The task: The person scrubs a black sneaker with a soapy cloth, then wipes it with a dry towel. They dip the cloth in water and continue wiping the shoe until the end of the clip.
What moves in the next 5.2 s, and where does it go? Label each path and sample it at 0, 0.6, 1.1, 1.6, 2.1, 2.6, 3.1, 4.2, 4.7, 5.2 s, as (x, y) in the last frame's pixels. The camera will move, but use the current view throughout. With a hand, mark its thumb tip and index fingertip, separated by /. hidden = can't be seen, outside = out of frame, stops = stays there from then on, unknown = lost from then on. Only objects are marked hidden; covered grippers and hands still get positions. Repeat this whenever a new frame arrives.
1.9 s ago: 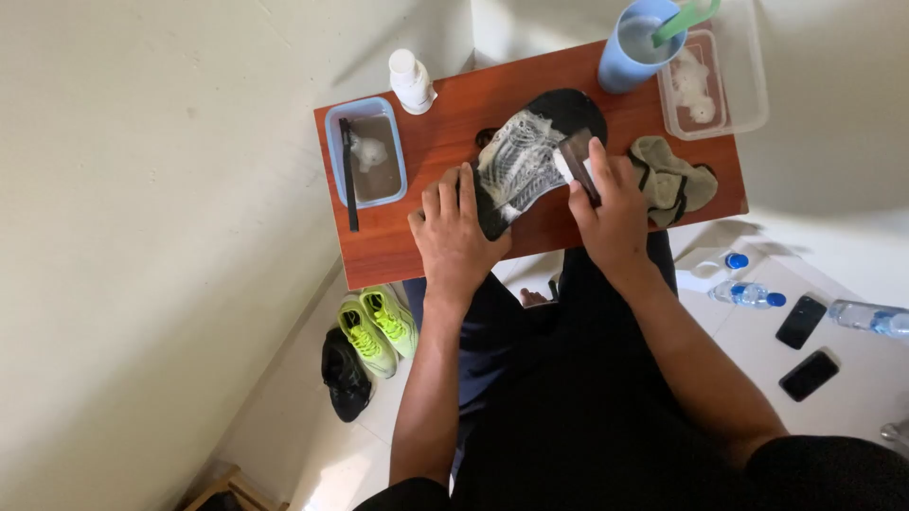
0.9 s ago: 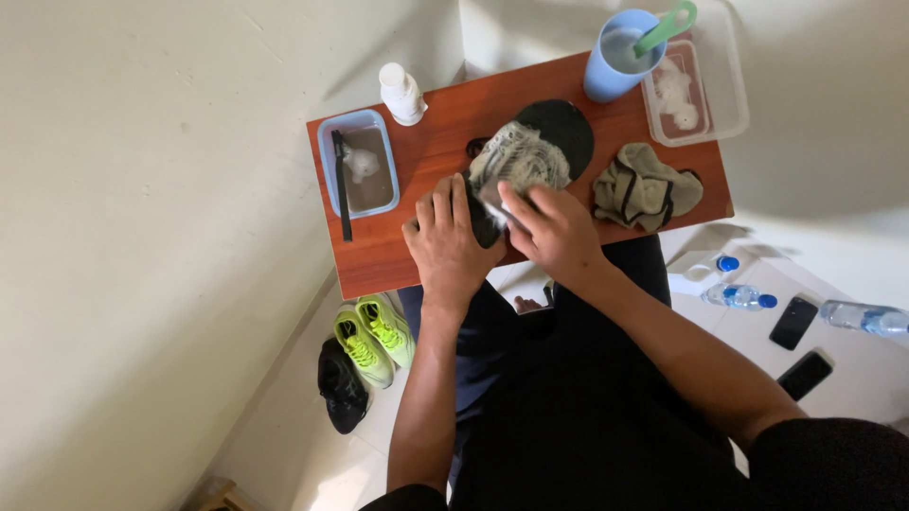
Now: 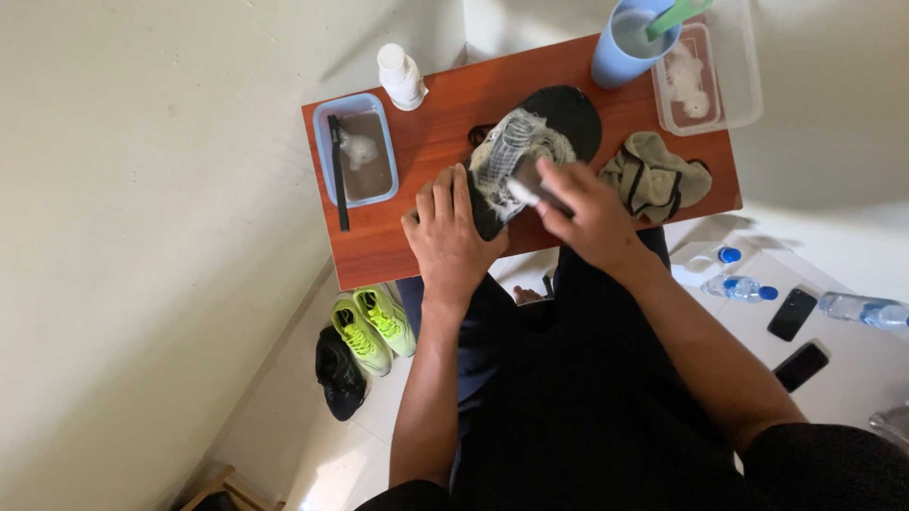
wooden scrub brush with white bristles: (535, 186) (541, 193) (535, 206) (517, 202) (514, 180) (492, 164) (552, 173) (517, 207) (523, 189) (558, 164)
right hand: (539, 208)/(538, 163) (545, 211)/(555, 166) (532, 226)/(540, 181) (518, 220)/(525, 176) (516, 202)/(523, 159) (502, 184)/(497, 144) (557, 193)/(567, 148) (522, 229)/(523, 188) (528, 205)/(532, 166) (562, 181)/(579, 140)

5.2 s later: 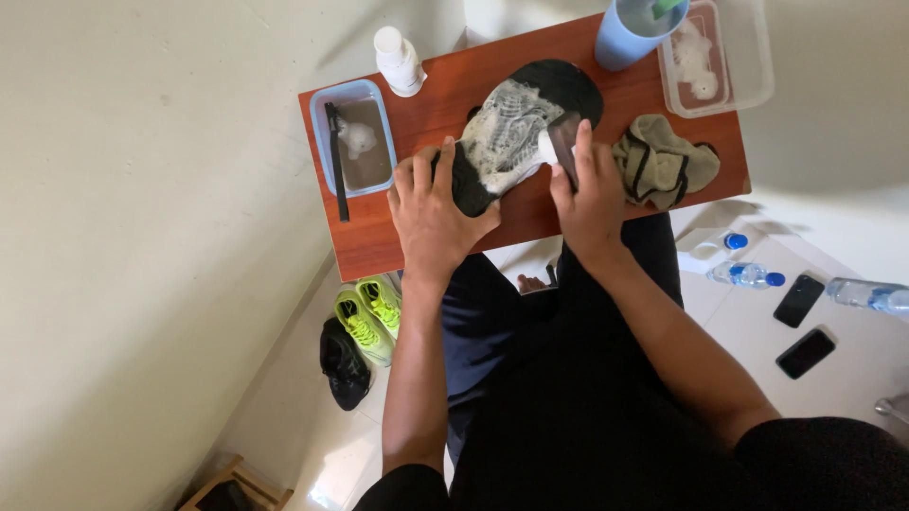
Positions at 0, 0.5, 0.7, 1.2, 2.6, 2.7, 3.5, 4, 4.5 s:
black sneaker: (517, 132) (523, 134) (526, 139) (523, 145) (529, 158) (529, 157) (529, 149) stops
wooden scrub brush with white bristles: (561, 148) (543, 146) (530, 157) (560, 122) (611, 179) (613, 179) (528, 186) (375, 156) (358, 130)
left hand: (490, 208)/(449, 143) (494, 214)/(455, 149) (498, 222)/(462, 158) (499, 221)/(465, 163) (499, 237)/(478, 199) (494, 225)/(476, 193) (516, 237)/(493, 229) (392, 195)/(355, 181) (371, 158)/(353, 158)
right hand: (565, 166)/(582, 122) (546, 168)/(552, 121) (537, 178)/(536, 133) (566, 140)/(574, 91) (623, 182)/(611, 144) (622, 182)/(608, 140) (524, 212)/(543, 170) (404, 183)/(422, 164) (477, 188)/(488, 174)

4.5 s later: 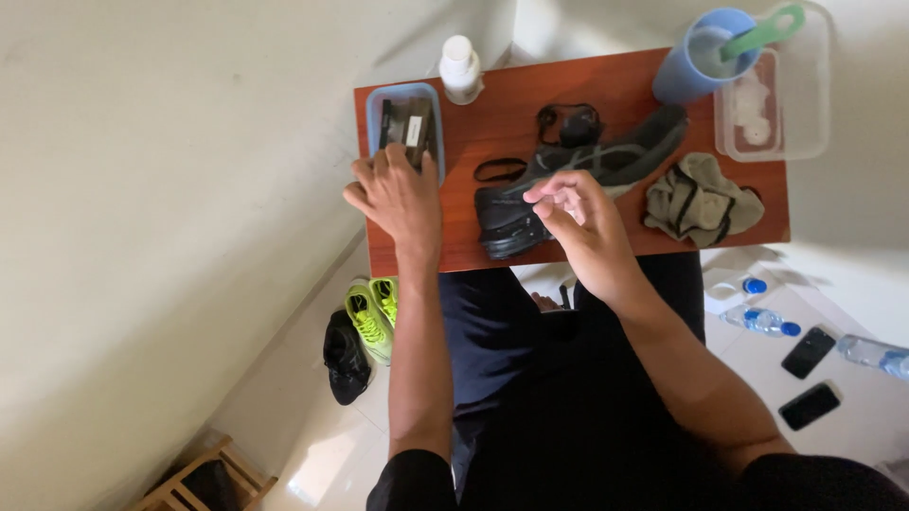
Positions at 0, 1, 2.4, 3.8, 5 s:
black sneaker: (585, 168) (585, 168) (585, 168) (585, 168) (584, 148)
beige cloth with black trim: (702, 200) (678, 196) (640, 320) (576, 196) (583, 166)
left hand: (420, 162)/(404, 160) (680, 218)/(683, 231) (646, 342)/(643, 332) (588, 212)/(550, 155) (529, 129)/(528, 129)
right hand: (535, 207)/(546, 195) (718, 229)/(716, 204) (755, 286)/(733, 278) (645, 169)/(659, 129) (524, 242)/(532, 174)

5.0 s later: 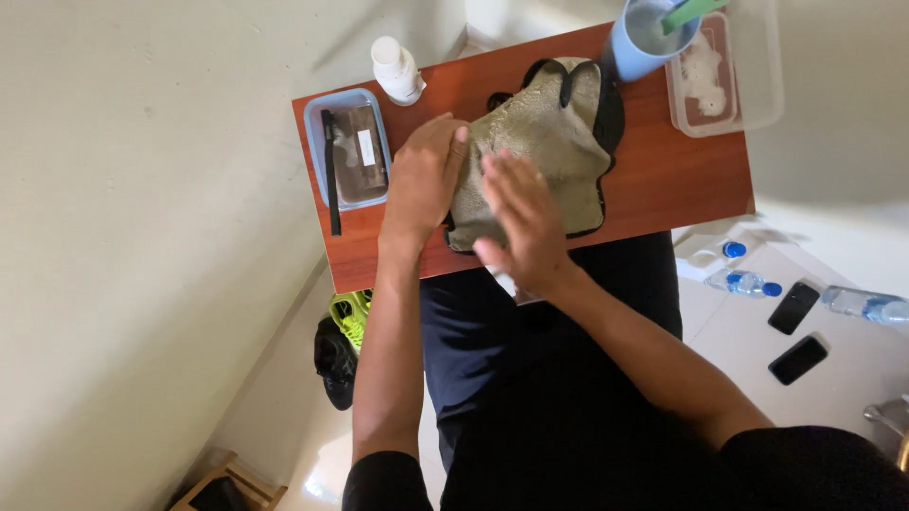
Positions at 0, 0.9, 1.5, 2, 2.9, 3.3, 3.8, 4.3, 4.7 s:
black sneaker: (528, 142) (527, 149) (523, 147) (522, 169) stops
beige cloth with black trim: (537, 156) (527, 157) (523, 155) (513, 182) (510, 179) (512, 181) (519, 173) stops
left hand: (467, 130)/(469, 128) (462, 122)/(444, 156) (460, 115)/(460, 142) (474, 126)/(458, 164) (455, 117)/(464, 122) (456, 118)/(462, 129) (454, 116)/(458, 126) stops
right hand: (475, 249)/(476, 177) (503, 187)/(555, 118) (499, 197)/(533, 131) (536, 215)/(531, 119) (512, 215)/(499, 135) (553, 212)/(540, 122) (490, 239)/(520, 170) (499, 233)/(531, 166) (494, 232)/(526, 167)

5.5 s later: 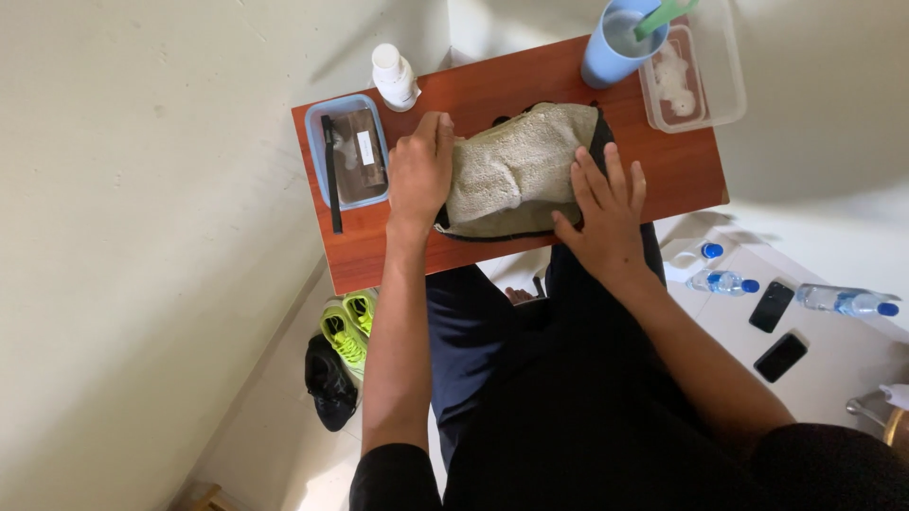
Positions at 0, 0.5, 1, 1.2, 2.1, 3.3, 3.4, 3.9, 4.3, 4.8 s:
beige cloth with black trim: (517, 170) (516, 167) (524, 160) (530, 160) (527, 164) (542, 131) (544, 133) (508, 142) (550, 182) (604, 132)
left hand: (446, 118)/(448, 136) (446, 130)/(446, 153) (452, 140)/(451, 156) (453, 139)/(452, 149) (424, 142)/(437, 134) (487, 253)/(464, 159) (472, 236)/(464, 159) (470, 238)/(446, 159) (487, 242)/(438, 183) (494, 231)/(437, 190)
right hand: (556, 209)/(573, 163) (522, 208)/(540, 155) (481, 227)/(494, 182) (459, 238)/(466, 202) (481, 227)/(473, 234) (563, 195)/(554, 152) (572, 189)/(558, 147) (488, 201)/(476, 189) (582, 190)/(583, 156) (637, 113)/(632, 80)

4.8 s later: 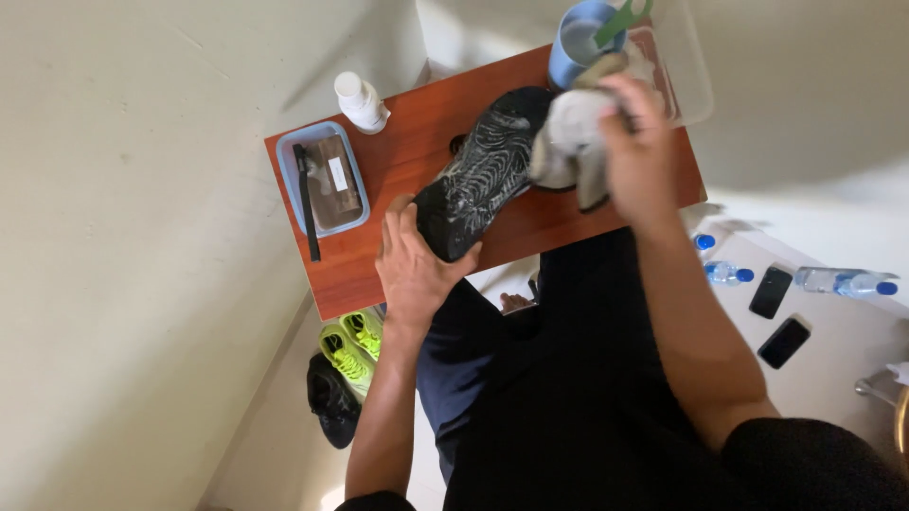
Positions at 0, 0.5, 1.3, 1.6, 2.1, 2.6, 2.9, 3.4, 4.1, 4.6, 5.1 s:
black sneaker: (486, 170) (489, 166) (472, 157) (475, 168) (481, 167) stops
beige cloth with black trim: (577, 136) (510, 153) (550, 188) (543, 209) (543, 215) (484, 231) (407, 229) (325, 221) (282, 192) hidden hidden
left hand: (477, 242)/(414, 207) (482, 247)/(412, 189) (471, 234)/(436, 209) (466, 241)/(450, 226) (476, 247)/(460, 228) (518, 256)/(454, 198) (421, 241)/(368, 220) (350, 254)/(325, 244) (278, 183)/(287, 167) (241, 162)/(281, 195) (249, 160)/(274, 199)
right hand: (608, 115)/(600, 82) (498, 202)/(486, 167) (566, 182)/(556, 144) (567, 197)/(552, 159) (577, 208)/(557, 163) (493, 238)/(483, 227) (443, 291)/(422, 204) (333, 200)/(310, 184) (255, 130)/(250, 163) (266, 130)/(297, 163) (273, 152)/(301, 173)

